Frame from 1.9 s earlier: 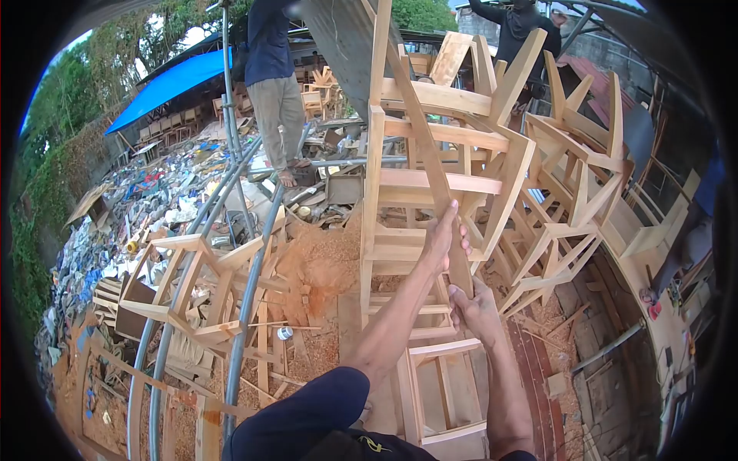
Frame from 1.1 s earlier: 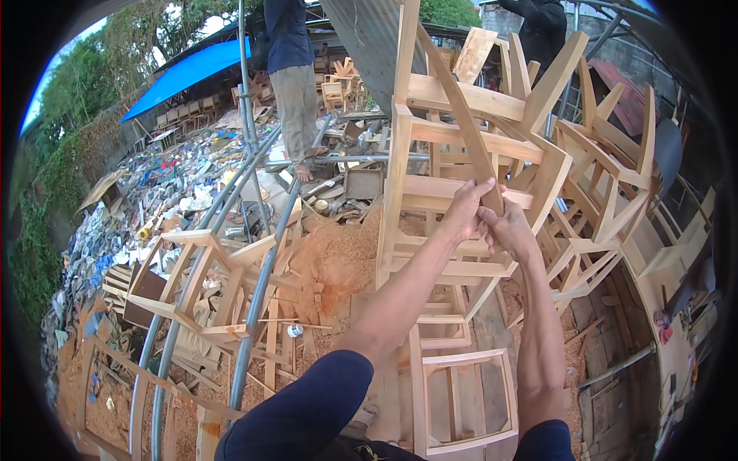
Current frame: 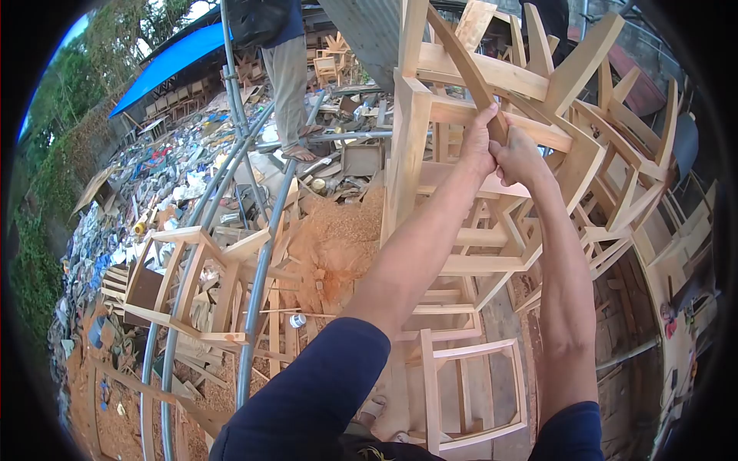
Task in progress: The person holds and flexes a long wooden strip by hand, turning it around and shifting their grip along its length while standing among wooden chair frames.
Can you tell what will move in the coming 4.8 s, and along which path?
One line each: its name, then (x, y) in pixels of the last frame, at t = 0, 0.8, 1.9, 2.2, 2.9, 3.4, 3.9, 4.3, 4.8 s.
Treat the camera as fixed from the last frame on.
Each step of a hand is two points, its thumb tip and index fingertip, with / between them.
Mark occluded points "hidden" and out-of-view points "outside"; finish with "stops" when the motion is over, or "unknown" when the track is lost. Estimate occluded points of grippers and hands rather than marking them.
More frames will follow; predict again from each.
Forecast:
long wooden strip: (466, 67) (472, 75) (502, 121) (509, 124) (524, 118) (520, 129) (517, 131) stops
left hand: (491, 104)/(499, 114) (506, 137)/(512, 149) (545, 237)/(544, 237) (556, 257)/(552, 242) (583, 244)/(576, 235) (568, 257)/(554, 236) (568, 259)/(550, 229) (560, 262)/(543, 230) (557, 253)/(541, 227)
right hand: (490, 146)/(507, 121) (500, 183)/(519, 159) (526, 292)/(541, 267) (532, 315)/(556, 278) (564, 308)/(577, 285) (538, 315)/(560, 276) (536, 316)/(557, 277) (527, 319)/(544, 284) (522, 320)/(546, 276)

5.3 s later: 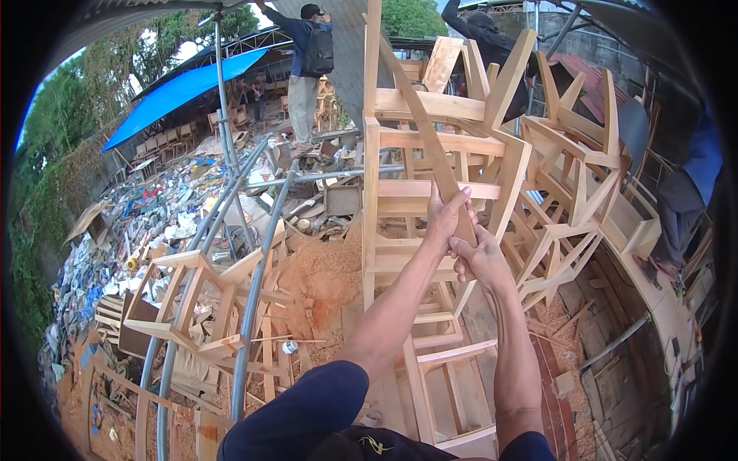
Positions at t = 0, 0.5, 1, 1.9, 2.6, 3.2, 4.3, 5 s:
long wooden strip: (426, 129) (426, 135) (427, 137) (451, 160) (481, 243) (488, 271) (483, 269) (550, 365)
left hand: (470, 191)/(451, 173) (469, 201)/(451, 185) (468, 203)/(441, 179) (444, 176)/(452, 184) (507, 287)/(504, 290) (522, 420)/(520, 405) (507, 289)/(513, 270) (566, 395)/(570, 370)
right hand: (453, 243)/(472, 216) (450, 249)/(469, 226) (450, 249)/(469, 226) (463, 304)/(461, 289) (488, 449)/(495, 440) outside/(518, 447) outside outside

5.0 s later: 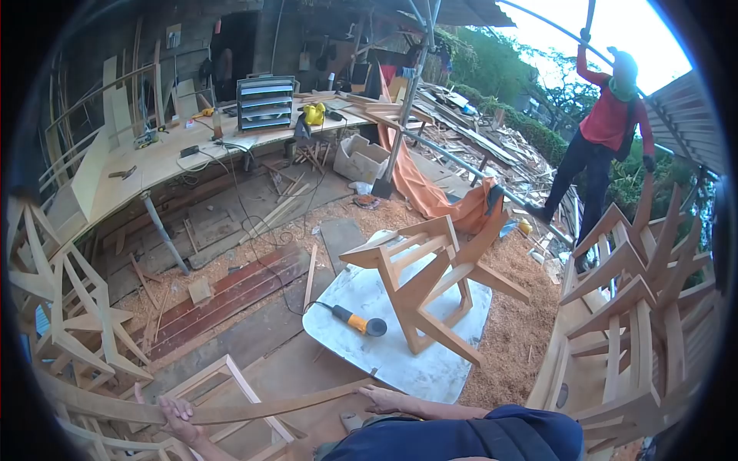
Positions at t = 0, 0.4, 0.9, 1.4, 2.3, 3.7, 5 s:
long wooden strip: (138, 413) (154, 360) (135, 323) (113, 322) (200, 167) (394, 101) (462, 139)
left hand: (157, 397)/(136, 387) (190, 352)/(163, 341) (214, 345)/(186, 326) (239, 371)/(204, 352) (345, 361)/(324, 338) (407, 346)/(408, 339) (391, 344)/(386, 341)
right hand: (367, 411)/(353, 390) (384, 409)/(376, 390) (385, 385)/(385, 372) (383, 367)/(383, 351) (240, 319)/(248, 286) (364, 197)/(385, 193) (430, 196)/(422, 203)

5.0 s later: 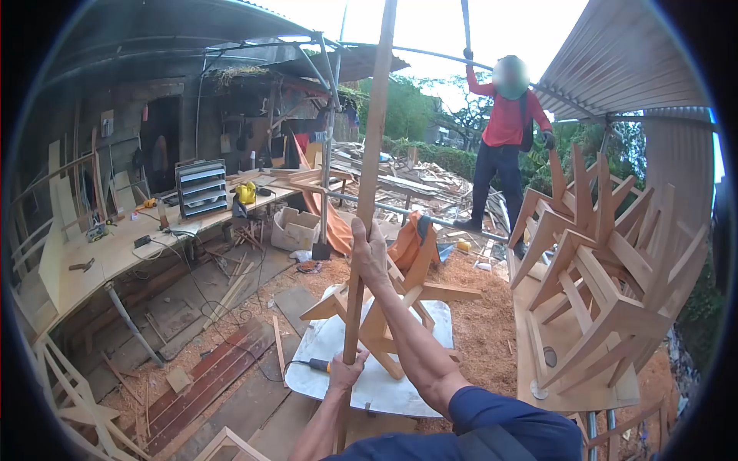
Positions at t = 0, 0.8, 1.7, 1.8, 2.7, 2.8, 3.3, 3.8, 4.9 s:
long wooden strip: (369, 179) (279, 223) (263, 251) (271, 243) (228, 267) (227, 261) (229, 261) (237, 249) (212, 253)
left hand: (368, 353)/(363, 354) (324, 362)/(314, 356) (309, 433)/(274, 426) (305, 456)/(271, 450) outside outside outside stops
right hand: (356, 220)/(353, 229) (259, 249)/(269, 257) (249, 260)/(248, 262) (255, 254)/(262, 261) (209, 275)/(216, 280) (212, 275)/(219, 280) (217, 273)/(215, 274) (225, 263)/(231, 270) (207, 272)/(203, 268)

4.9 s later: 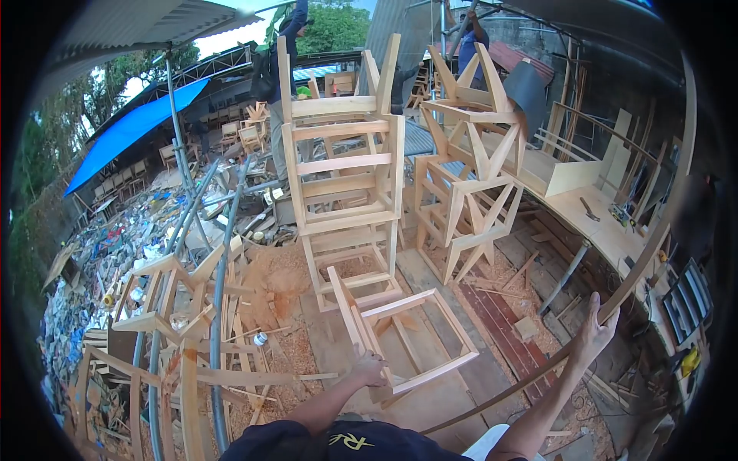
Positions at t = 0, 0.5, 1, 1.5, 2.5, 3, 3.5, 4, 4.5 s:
long wooden strip: (617, 297) (616, 298) (612, 314) (621, 264) (546, 192) (567, 241) (615, 243) (630, 295) (610, 301)
left hand: (384, 383)/(385, 366) (383, 385)/(385, 365) (384, 385)/(385, 364) (385, 378)/(389, 356) (569, 301)/(574, 291) (579, 290)/(581, 287) (596, 268)/(588, 271) (592, 298)/(583, 307) (581, 296)/(573, 305)
right hand: (600, 294)/(604, 294) (596, 295)/(600, 304) (597, 302)/(599, 309) (598, 259)/(597, 271) (606, 273)/(601, 277) (597, 270)/(597, 274) (601, 246)/(610, 242) (601, 240)/(605, 236) (597, 247)/(603, 239)

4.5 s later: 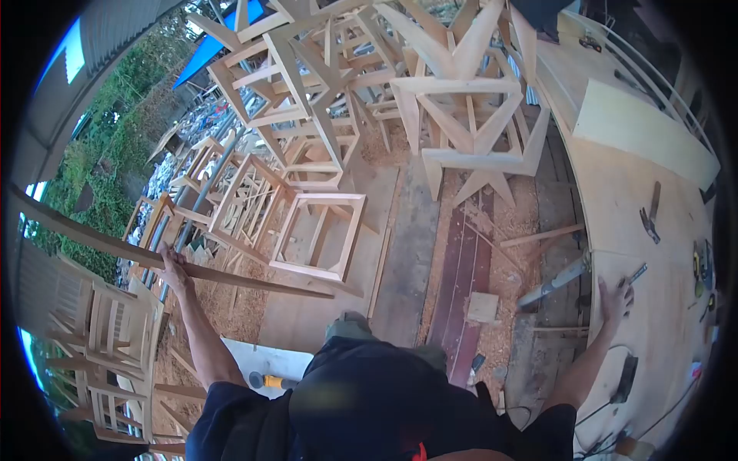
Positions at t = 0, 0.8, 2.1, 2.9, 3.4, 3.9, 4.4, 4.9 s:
long wooden strip: (133, 254) (133, 239) (131, 247) (136, 263) (139, 257) (143, 313) (147, 327) (133, 277)
small silver metal wrench: (635, 274) (525, 173) hidden hidden hidden outside outside hidden
left hand: (162, 244)/(169, 247) (154, 231)/(160, 235) (144, 234)/(153, 243) (149, 250)/(158, 255) (149, 248)/(159, 253) (146, 299)/(164, 305) (149, 307)/(159, 322) (149, 264)/(155, 273)
right hand: (603, 284)/(629, 280) (523, 192)/(527, 195) outside outside outside outside outside outside

